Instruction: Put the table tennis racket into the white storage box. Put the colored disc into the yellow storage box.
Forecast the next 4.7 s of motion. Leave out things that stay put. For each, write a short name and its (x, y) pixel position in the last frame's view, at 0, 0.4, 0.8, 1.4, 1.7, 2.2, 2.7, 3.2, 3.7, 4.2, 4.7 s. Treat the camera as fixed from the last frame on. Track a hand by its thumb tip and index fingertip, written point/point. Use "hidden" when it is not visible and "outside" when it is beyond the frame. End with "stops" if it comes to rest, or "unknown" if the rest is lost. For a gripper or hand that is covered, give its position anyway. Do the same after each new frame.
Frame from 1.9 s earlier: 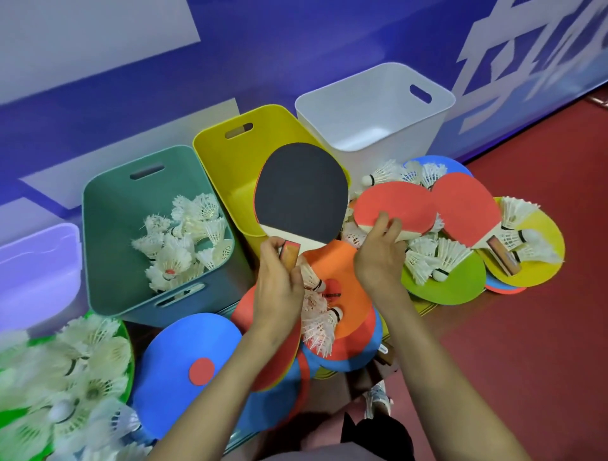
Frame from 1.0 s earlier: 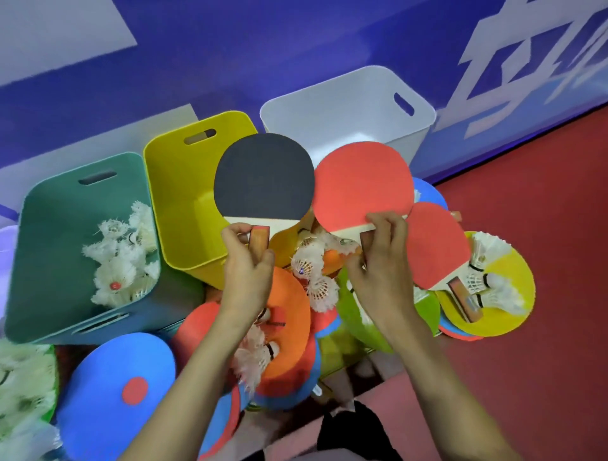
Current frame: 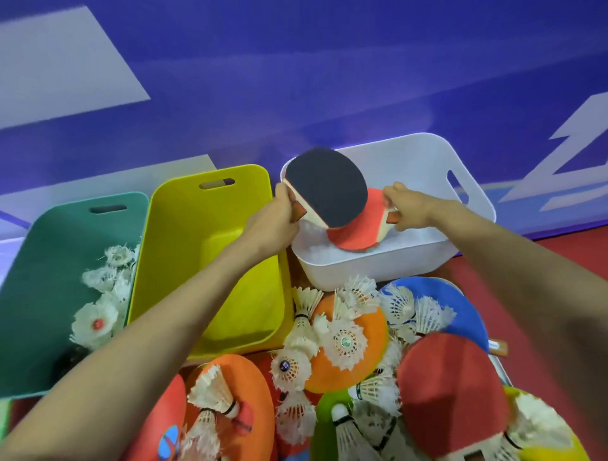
black-faced table tennis racket: (324, 189) (353, 211) (363, 219) stops
red-faced table tennis racket: (363, 223) (383, 239) (383, 239) hidden hidden hidden hidden hidden hidden hidden hidden
white shuttlecock: hidden hidden hidden hidden hidden (320, 338) (280, 368) (5, 362) (28, 316) (40, 310) hidden
white shuttlecock with green center: (345, 342) (345, 342) (345, 342) (345, 342) (345, 342) (339, 342) (320, 337) (77, 332) (75, 309) (75, 308) hidden
left hand: (295, 220)/(290, 198) (326, 224)/(327, 198) (336, 230)/(334, 214) (342, 247)/(347, 231) (312, 360)/(320, 343) (302, 362)/(305, 331) (282, 392)/(267, 353) outside (5, 338)/(7, 313) (26, 338)/(35, 310) (43, 393)/(60, 370)
right hand: (399, 228)/(390, 207) (414, 219)/(413, 217) (412, 209)/(414, 206) (378, 225)/(376, 208) (356, 299)/(353, 278) (361, 343)/(349, 329) (345, 326)/(332, 318) (89, 330)/(83, 312) (66, 310)/(95, 290) (66, 312)/(84, 285) (57, 358)/(57, 327)

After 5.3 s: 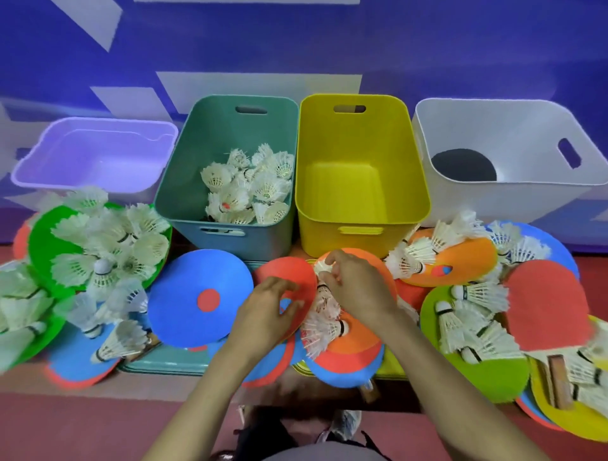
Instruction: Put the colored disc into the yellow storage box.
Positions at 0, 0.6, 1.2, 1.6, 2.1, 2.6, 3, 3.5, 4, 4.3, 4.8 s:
red disc cone: (290, 285) (288, 288) (293, 195) (322, 123) (358, 121) (351, 164) stops
yellow disc cone: hidden hidden (229, 172) (257, 156) (348, 191) (349, 210) (341, 207) stops
blue disc cone: (200, 298) (200, 298) (200, 298) (200, 298) (200, 298) (200, 298) (200, 298) (200, 298) (207, 300) (223, 280) (259, 232)
blue disc cone: hidden hidden hidden hidden hidden hidden hidden hidden hidden (223, 285) (233, 202)
left hand: (302, 298)/(298, 287) (255, 288)/(251, 257) (225, 188)/(230, 192) (219, 145)/(223, 140) (316, 168)/(324, 161) (333, 177)/(332, 155) (322, 182)/(324, 170) (190, 266)/(194, 249) (170, 294)/(180, 269) (165, 267)/(176, 243) (188, 200)/(168, 224)
right hand: (320, 269)/(326, 259) (303, 256)/(299, 248) (347, 160)/(345, 153) (378, 109)/(379, 105) (402, 91)/(394, 89) (375, 140)/(368, 119) (356, 165)/(349, 150) (243, 242)/(236, 229) (246, 281)/(246, 273) (254, 260)/(251, 259) (319, 201)/(319, 189)

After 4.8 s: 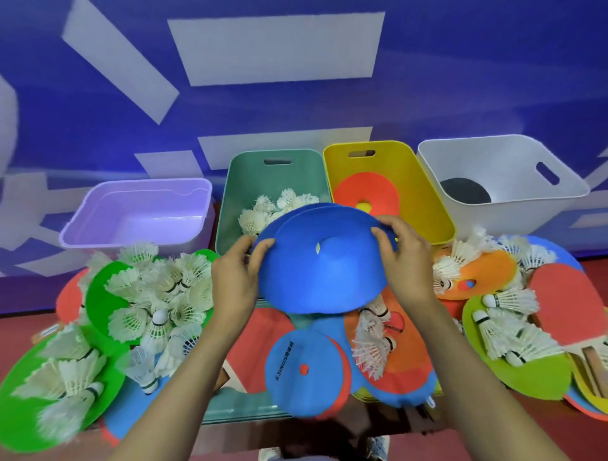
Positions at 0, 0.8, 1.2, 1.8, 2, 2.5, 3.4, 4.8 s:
blue disc cone: (325, 261) (381, 150) (378, 188) (370, 197) stops
blue disc cone: (299, 238) (380, 217) (374, 236) (370, 239) stops
white shuttlecock: (372, 354) (372, 354) (372, 354) (372, 354) (372, 354) (376, 353) (307, 276) hidden
white shuttlecock: (371, 326) (371, 326) (371, 326) (371, 326) (371, 326) (372, 321) (348, 251) (312, 243)
left hand: (268, 239)/(259, 261) (355, 204)/(354, 191) (352, 220)/(355, 215) (407, 210)/(407, 198) (418, 234)/(414, 225) (370, 326)/(361, 309) (295, 274)/(300, 264) (364, 313)/(355, 298)
right hand: (378, 229)/(375, 220) (432, 157)/(417, 127) (407, 168)/(383, 158) (425, 197)/(418, 188) (439, 227)/(428, 220) (395, 293)/(365, 279) (370, 265)/(364, 264) (397, 290)/(390, 278)

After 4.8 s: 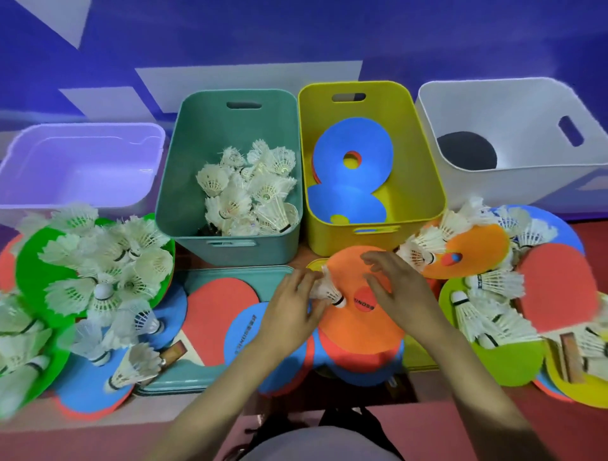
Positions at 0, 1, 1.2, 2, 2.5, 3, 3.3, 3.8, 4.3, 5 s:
white shuttlecock with black band: (329, 289) (354, 285) (364, 267) (248, 196) (218, 141) (239, 143) stops
white shuttlecock with blue center: (414, 253) (418, 251) (431, 243) (301, 172) (270, 135) stops
white shuttlecock: (430, 240) (430, 240) (430, 240) (430, 240) (430, 240) (430, 240) (430, 240) (430, 240) (428, 240) (458, 233)
white shuttlecock with black band: (473, 211) (473, 211) (473, 211) (473, 211) (473, 211) (473, 211) (473, 211) (473, 211) (473, 207) (483, 201)
left hand: (327, 298)/(321, 279) (368, 290)/(369, 285) (380, 280)/(381, 275) (228, 200)/(241, 190) (216, 154)/(219, 133) (243, 168)/(242, 152) (290, 191)/(293, 177) (430, 265)/(433, 252) (447, 249)/(453, 229) (448, 254)/(445, 256)
right hand: (367, 275)/(361, 260) (437, 262)/(434, 252) (448, 248)/(450, 237) (300, 182)/(308, 165) (269, 138)/(278, 135) (264, 153)/(267, 137) (323, 178)/(320, 165) (467, 244)/(463, 228) (465, 226)/(465, 206) (483, 222)/(476, 221)

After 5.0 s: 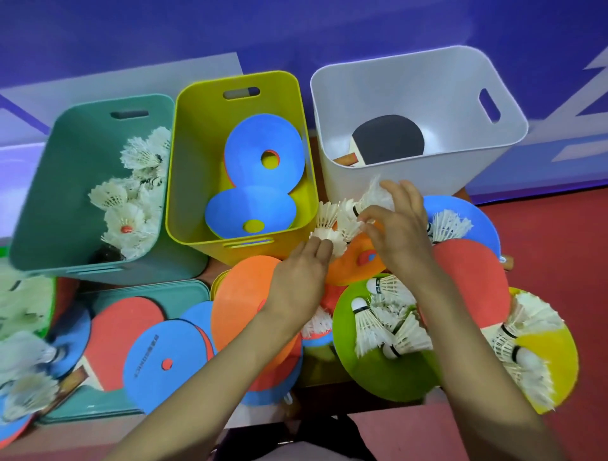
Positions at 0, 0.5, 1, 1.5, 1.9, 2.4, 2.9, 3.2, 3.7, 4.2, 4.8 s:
white shuttlecock: (329, 240) (267, 260) (181, 242) (25, 197) (76, 165) (27, 168) hidden hidden hidden hidden hidden
white shuttlecock with black band: (373, 199) (329, 228) (241, 203) (98, 181) (131, 163) (90, 160) hidden hidden hidden hidden hidden
white feather shuttlecock: (350, 218) (327, 260) (324, 298) (324, 298) (324, 298) (324, 298) (324, 298) (333, 295) (321, 281) (299, 275) (127, 242)
white shuttlecock with black band: (327, 215) (327, 215) (327, 215) (327, 215) (327, 215) (327, 215) (327, 215) (327, 215) (322, 224) (345, 230) (174, 214)
left hand: (320, 265)/(322, 265) (269, 261)/(271, 259) (198, 250)/(207, 247) (48, 209)/(50, 209) (90, 184)/(94, 168) (108, 195)/(119, 179) (305, 294)/(305, 279) (326, 312)/(326, 301) (321, 287)/(313, 273) (296, 280)/(291, 266) (153, 253)/(125, 233)
right hand: (368, 223)/(362, 223) (330, 232)/(324, 236) (255, 218)/(234, 212) (114, 180)/(98, 171) (148, 169)/(140, 153) (137, 178)/(138, 158) (341, 251)/(338, 234) (348, 256)/(341, 232) (325, 224)/(318, 206) (355, 240)/(353, 234) (187, 219)/(189, 216)

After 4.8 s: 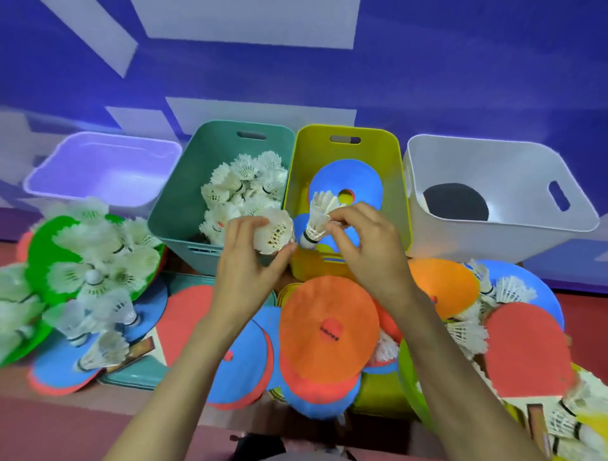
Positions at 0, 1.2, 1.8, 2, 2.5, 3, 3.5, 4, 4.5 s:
white feather shuttlecock: (273, 231) (230, 199) hidden hidden hidden hidden hidden hidden hidden
white shuttlecock with black band: (319, 218) (244, 224) hidden hidden hidden hidden hidden hidden hidden
orange disc cone: (330, 329) (330, 329) (326, 326) (328, 328) (321, 307) (334, 186) (352, 146) (352, 159) (341, 174)
red disc cone: hidden hidden hidden hidden (263, 308) (312, 279) (312, 214) (327, 223) (340, 233)
left hand: (292, 244)/(269, 224) (231, 221)/(233, 204) (282, 330)/(281, 313) (278, 323)/(281, 310) (273, 308)/(263, 309) (263, 244)/(255, 230) (274, 199)/(279, 186) (300, 205)/(307, 198) (320, 214)/(329, 203)
right hand: (330, 224)/(328, 222) (252, 205)/(255, 193) (363, 320)/(372, 295) (365, 319)/(370, 301) (376, 298)/(376, 302) (399, 201)/(394, 170) (400, 155)/(394, 124) (387, 151)/(374, 133) (363, 164)/(351, 149)

